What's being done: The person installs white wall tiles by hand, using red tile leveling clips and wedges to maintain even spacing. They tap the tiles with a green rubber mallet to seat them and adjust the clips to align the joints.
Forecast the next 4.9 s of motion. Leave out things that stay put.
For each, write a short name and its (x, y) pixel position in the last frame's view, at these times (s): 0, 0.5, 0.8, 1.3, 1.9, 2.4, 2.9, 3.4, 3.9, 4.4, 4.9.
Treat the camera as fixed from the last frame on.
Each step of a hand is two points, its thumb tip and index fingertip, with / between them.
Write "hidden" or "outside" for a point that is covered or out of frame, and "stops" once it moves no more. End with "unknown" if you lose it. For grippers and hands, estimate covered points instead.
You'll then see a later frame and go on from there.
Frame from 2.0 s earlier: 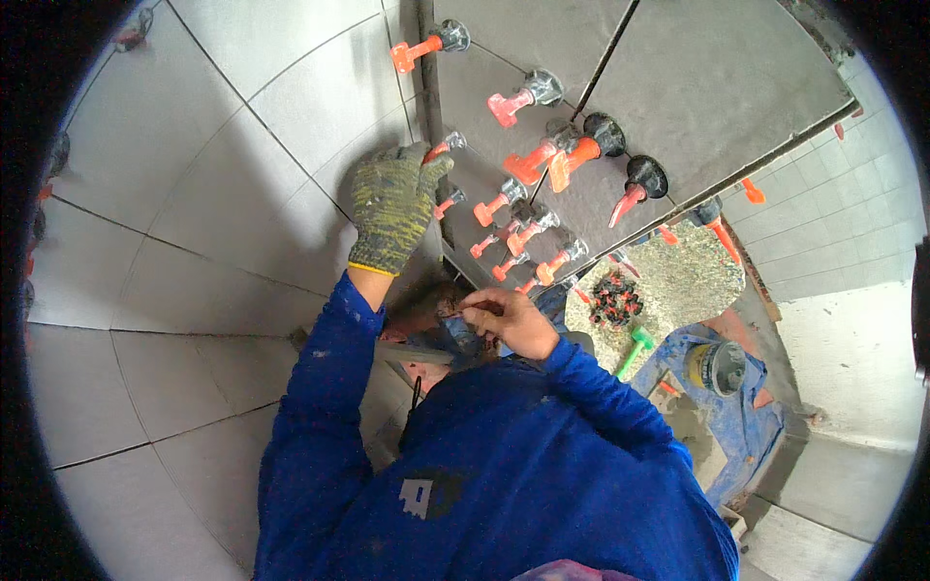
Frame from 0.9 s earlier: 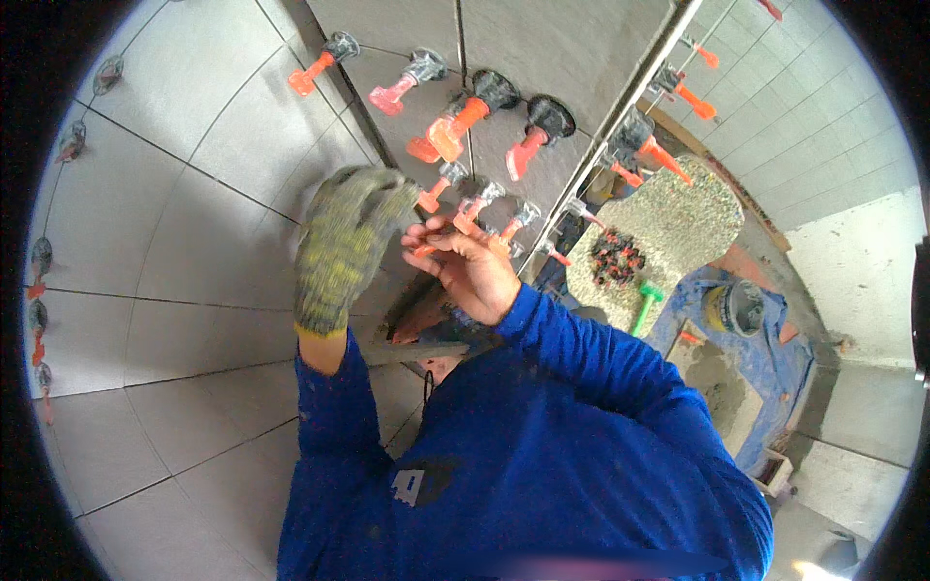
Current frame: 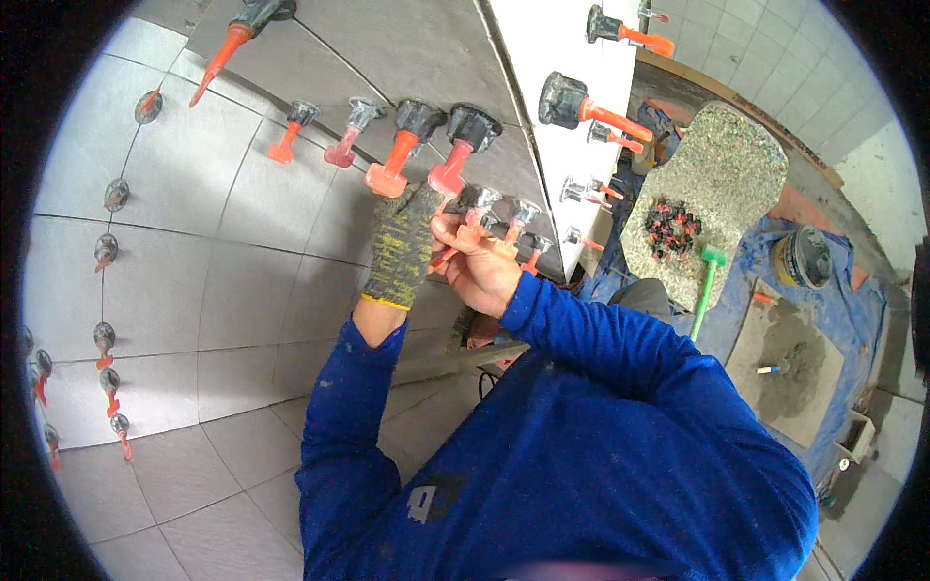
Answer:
red tile leveling clip with dark cap: (443, 257) (444, 261) (443, 260) (438, 258) (439, 259) (440, 259) (504, 299) (473, 288) (496, 304) (539, 294) (536, 287)
left hand: (440, 212)/(438, 191) (443, 211)/(440, 192) (438, 214)/(436, 196) (419, 204)/(422, 205) (408, 212)/(419, 213) (432, 206)/(431, 207) (456, 197)/(433, 197) (413, 221)/(434, 186) (426, 265)/(443, 242) (394, 224)/(408, 220) (465, 236)/(471, 213)
right hand: (440, 224)/(436, 224) (441, 226)/(436, 220) (442, 226)/(439, 218) (431, 230)/(424, 217) (426, 233)/(421, 218) (429, 231)/(427, 219) (480, 281)/(479, 284) (445, 277)/(434, 260) (481, 283)/(457, 234) (512, 274)/(509, 240) (472, 235)/(469, 235)

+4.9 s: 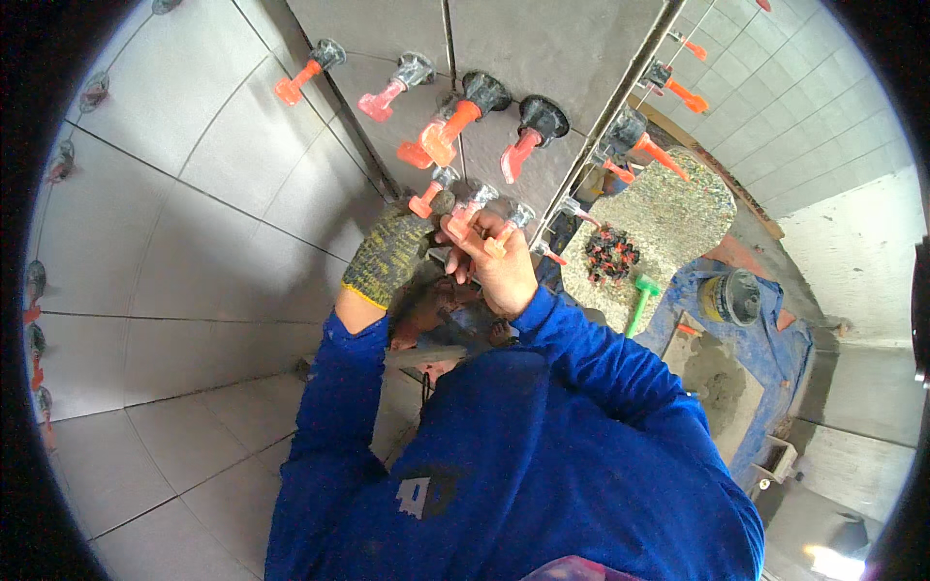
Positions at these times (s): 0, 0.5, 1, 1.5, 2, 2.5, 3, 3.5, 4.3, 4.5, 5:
red tile leveling clip with dark cap: (508, 291) (507, 283) (507, 275) (492, 281) (482, 285) (509, 292) (535, 300) (527, 299) (571, 313) (581, 316) (608, 325)
light orange tile leveling clip with grey cap: (509, 229) (509, 229) (504, 233) (502, 224) (502, 226) (501, 227) (505, 229) (501, 229) (500, 225) (446, 282) (635, 281)
left hand: (436, 230)/(444, 209) (391, 206)/(401, 195) (444, 277)/(450, 252) (461, 273)/(489, 245) (468, 271)/(493, 249) (458, 276)/(470, 246) (473, 248)/(491, 263) (480, 267)/(487, 256) (375, 249)/(386, 231) (378, 243)/(395, 230) (364, 243)/(378, 227)
right hand: (449, 229)/(442, 230) (454, 247)/(454, 242) (522, 221)/(482, 223) (516, 216)/(470, 207) (506, 215)/(472, 216) (504, 210)/(494, 233) (537, 255)/(525, 272) (529, 245)/(510, 253) (470, 245)/(462, 259) (428, 314)/(423, 320) (627, 296)/(611, 251)

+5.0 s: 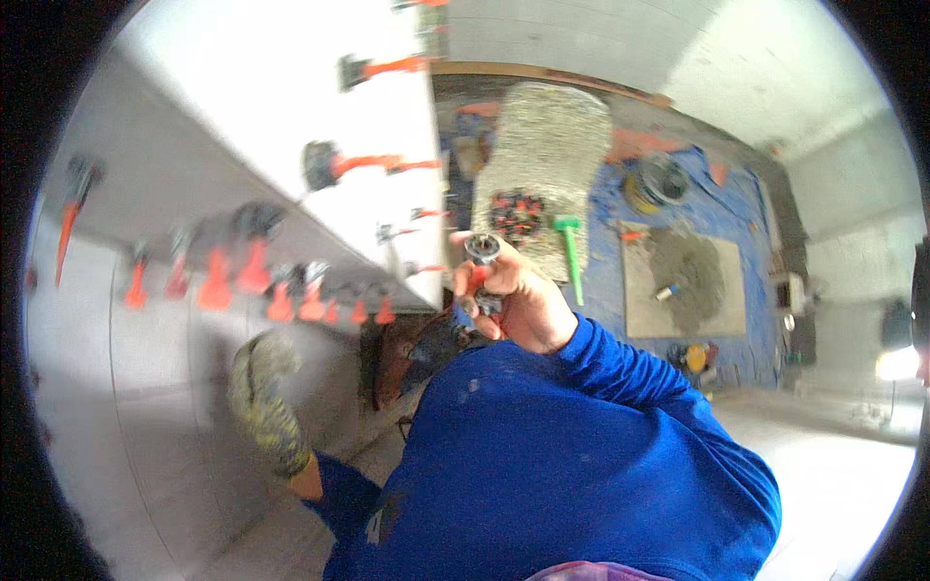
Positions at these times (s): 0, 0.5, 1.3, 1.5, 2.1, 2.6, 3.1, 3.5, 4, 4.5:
red tile leveling clip with dark cap: (490, 311) (891, 402) hidden hidden hidden hidden hidden hidden hidden hidden
light orange tile leveling clip with grey cap: (480, 261) (883, 341) hidden hidden hidden hidden hidden hidden hidden hidden
left hand: (260, 363)/(266, 341) (275, 306)/(273, 285) (248, 356)/(249, 321) (278, 372)/(269, 345) (330, 329)/(321, 296) (333, 326)/(329, 298) (329, 314)/(319, 320) (328, 321)/(321, 307) (335, 332)/(334, 318) (258, 335)/(245, 303)

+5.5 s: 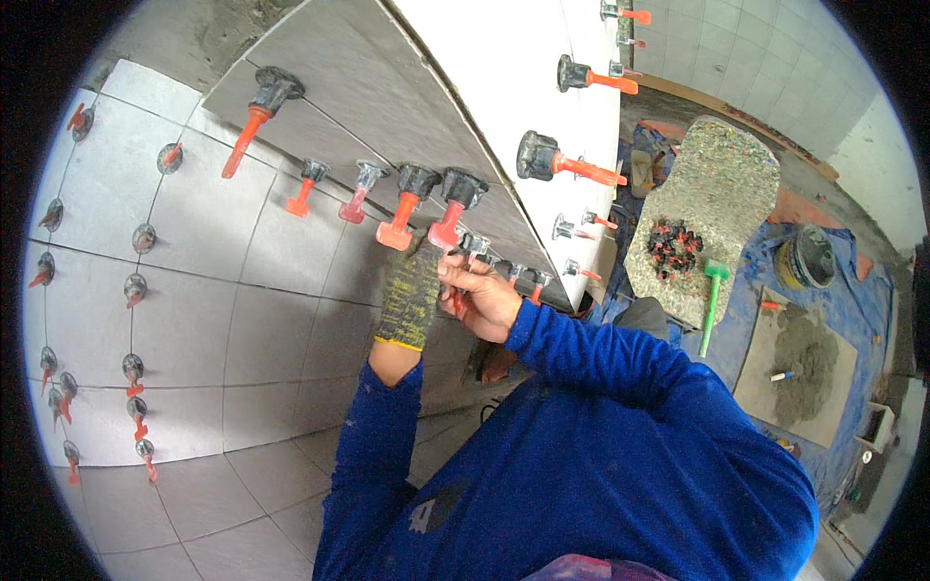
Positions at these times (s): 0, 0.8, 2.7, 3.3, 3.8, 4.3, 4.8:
red tile leveling clip with dark cap: (458, 301) hidden hidden hidden (489, 278) hidden hidden
left hand: (438, 245)/(440, 228) (440, 258)/(443, 261) (442, 262)/(432, 240) (434, 249)/(447, 255) (433, 245)/(452, 252) (456, 256)/(444, 247) (471, 266)/(467, 248)
right hand: (443, 267)/(442, 264) (442, 271)/(437, 266) (454, 281)/(451, 270) (488, 260)/(477, 270) (498, 279)/(492, 289) (490, 264)/(484, 278) (500, 270)/(496, 282)

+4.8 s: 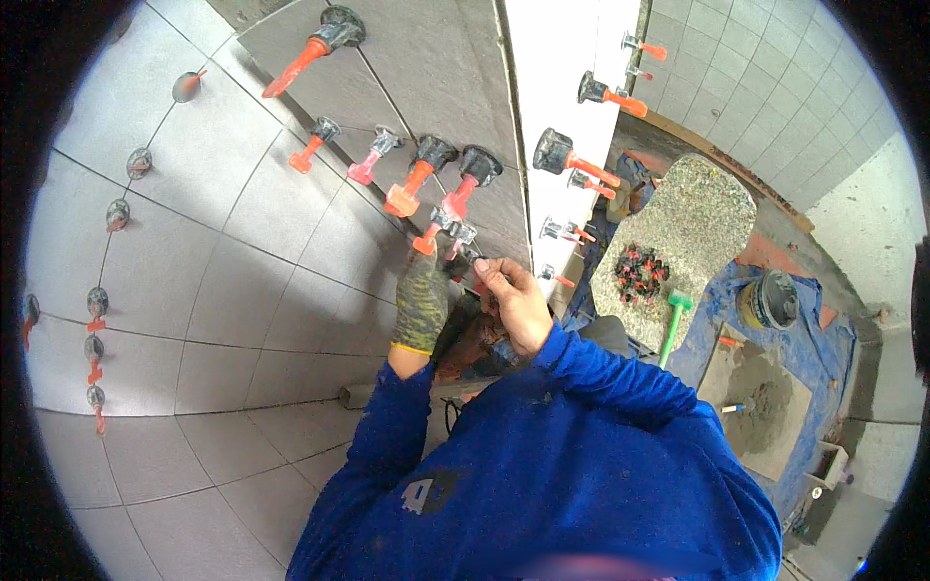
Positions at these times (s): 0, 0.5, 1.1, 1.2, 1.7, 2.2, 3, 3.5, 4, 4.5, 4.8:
red tile leveling clip with dark cap: hidden hidden hidden hidden (416, 296) (413, 322) (452, 301) (527, 333) (734, 363) hidden (839, 309)
left hand: (452, 256)/(449, 239) (446, 245)/(458, 241) (446, 277)/(445, 259) (441, 268)/(452, 254) (432, 287)/(424, 259) (417, 297)/(431, 276) (450, 295)/(454, 270) (468, 314)/(473, 295) (513, 307)/(513, 288) (505, 302)/(502, 282) (482, 314)/(478, 296)
right hand: (480, 263)/(473, 275) (475, 246)/(463, 261) (459, 246)/(459, 254) (454, 260)/(467, 255) (488, 240)/(458, 250) (472, 239)/(438, 240) (451, 313)/(458, 281) (528, 317)/(517, 312) (552, 316)/(550, 315) unknown

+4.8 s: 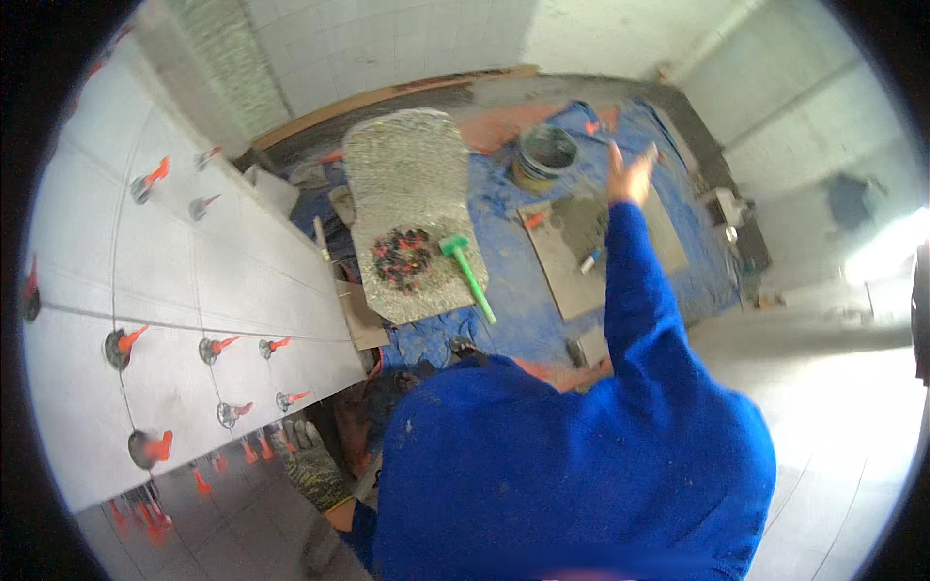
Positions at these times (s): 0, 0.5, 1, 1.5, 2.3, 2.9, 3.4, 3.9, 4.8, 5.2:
left hand: (308, 436)/(294, 426) (295, 476)/(278, 476) (227, 451)/(208, 452) (216, 447)/(220, 426) (203, 470)/(193, 453) (203, 451)/(191, 454) (188, 459)/(170, 456) (206, 472)/(188, 457) (205, 468)/(191, 475) (194, 463)/(186, 463)
right hand: (616, 143)/(654, 141) (430, 381)/(420, 375) (289, 477)/(280, 470) (305, 447)/(303, 441) (327, 457)/(322, 451) (306, 494)/(303, 485) (206, 475)/(207, 474) (205, 483)/(207, 478) stops

